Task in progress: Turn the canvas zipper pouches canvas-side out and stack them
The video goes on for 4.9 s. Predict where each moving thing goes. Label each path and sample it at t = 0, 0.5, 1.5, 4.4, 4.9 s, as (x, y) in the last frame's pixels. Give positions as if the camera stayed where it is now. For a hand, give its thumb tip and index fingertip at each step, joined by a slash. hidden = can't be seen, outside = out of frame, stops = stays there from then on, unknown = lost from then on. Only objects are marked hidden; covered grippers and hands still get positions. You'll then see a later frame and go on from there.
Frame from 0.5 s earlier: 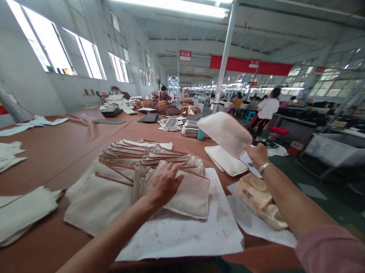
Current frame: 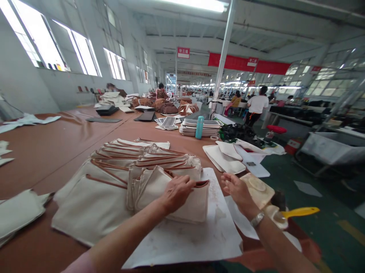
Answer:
cream canvas pouch with brown trim: (177, 196) outside outside outside outside
left hand: (191, 190)/(192, 190) outside/(152, 270) outside unknown
right hand: (223, 180)/(221, 173) outside outside outside outside

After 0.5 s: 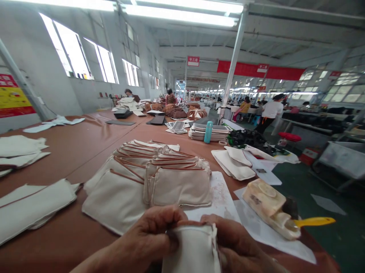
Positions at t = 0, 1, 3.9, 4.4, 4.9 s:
cream canvas pouch with brown trim: (191, 249) outside (209, 254) outside outside
left hand: (183, 244)/(179, 236) (203, 270)/(198, 267) unknown
right hand: (217, 265)/(193, 240) (209, 263)/(198, 255) (217, 264)/(217, 272) outside (217, 269)/outside

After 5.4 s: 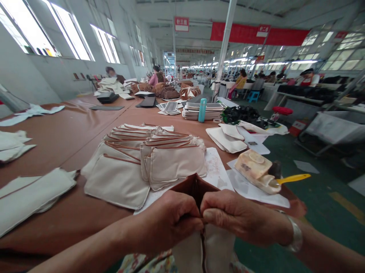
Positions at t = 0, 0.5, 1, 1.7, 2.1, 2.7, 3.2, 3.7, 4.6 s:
cream canvas pouch with brown trim: (204, 234) (201, 232) (211, 227) (176, 222) (189, 225) (194, 224) (196, 227) (195, 232) (198, 234)
left hand: (202, 225)/(192, 230) (206, 218)/(187, 232) (176, 214)/(168, 214) (160, 225)/(166, 211) (199, 238)/(183, 220) (196, 214)/(191, 217) (204, 214)/(191, 219) (196, 211)/(193, 220) (200, 216)/(192, 221)
right hand: (206, 216)/(211, 226) (207, 222)/(212, 226) (228, 196)/(231, 201) (204, 198)/(202, 199) (200, 212)/(194, 201) (196, 216)/(202, 214) (199, 210)/(205, 218) (200, 212)/(207, 224) (199, 210)/(202, 217)

